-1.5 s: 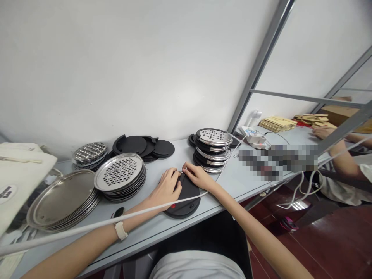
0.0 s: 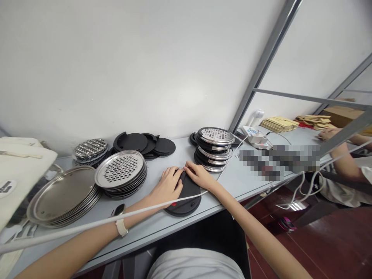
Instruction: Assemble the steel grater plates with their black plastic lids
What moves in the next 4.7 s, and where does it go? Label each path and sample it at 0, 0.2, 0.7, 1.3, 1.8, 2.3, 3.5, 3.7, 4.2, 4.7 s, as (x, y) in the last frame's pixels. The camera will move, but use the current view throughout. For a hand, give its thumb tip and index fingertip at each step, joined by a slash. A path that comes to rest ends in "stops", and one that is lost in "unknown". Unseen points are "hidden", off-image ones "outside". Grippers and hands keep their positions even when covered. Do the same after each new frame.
left hand: (180, 180)/(186, 171) (180, 181)/(186, 172) (181, 181)/(186, 171) (180, 181)/(185, 172) (181, 181)/(185, 171) (180, 180)/(184, 170) (195, 213)/(205, 200) (194, 215)/(205, 203) stops
right hand: (185, 168)/(188, 173) (185, 168)/(188, 173) (185, 169)/(189, 174) (185, 169)/(187, 174) (186, 169)/(185, 171) (187, 169)/(181, 168) (187, 167)/(186, 170) (186, 167)/(186, 170) (186, 167)/(186, 170) (185, 167)/(189, 170)

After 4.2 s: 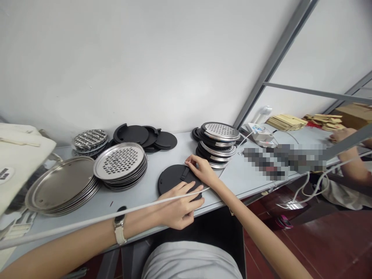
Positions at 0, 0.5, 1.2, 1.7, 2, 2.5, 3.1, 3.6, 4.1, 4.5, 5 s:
right hand: (187, 162)/(187, 165) (186, 162)/(190, 165) (186, 163)/(189, 165) (187, 163)/(189, 165) (186, 163)/(189, 166) (185, 164)/(191, 168) (185, 164)/(192, 167) (186, 162)/(195, 169) stops

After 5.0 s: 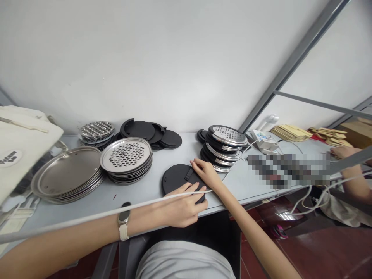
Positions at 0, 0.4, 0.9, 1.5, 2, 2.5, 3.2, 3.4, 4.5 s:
right hand: (192, 162)/(200, 170) (192, 163)/(200, 170) (192, 162)/(200, 170) (192, 162)/(197, 166) (192, 162)/(196, 165) (188, 158)/(190, 160) (187, 159)/(190, 164) (191, 163)/(193, 167) (194, 160)/(194, 162)

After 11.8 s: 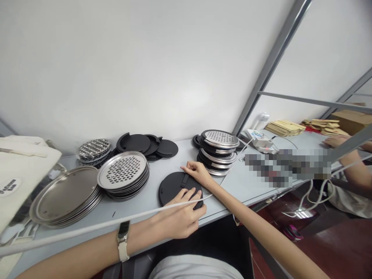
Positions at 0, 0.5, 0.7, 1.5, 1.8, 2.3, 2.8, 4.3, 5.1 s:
right hand: (182, 167)/(191, 172) (180, 168)/(186, 172) (179, 170)/(184, 171) (181, 168)/(188, 172) (183, 169)/(185, 171) (184, 163)/(186, 167) (182, 166)/(184, 169) (182, 167)/(185, 171) (182, 167)/(185, 172)

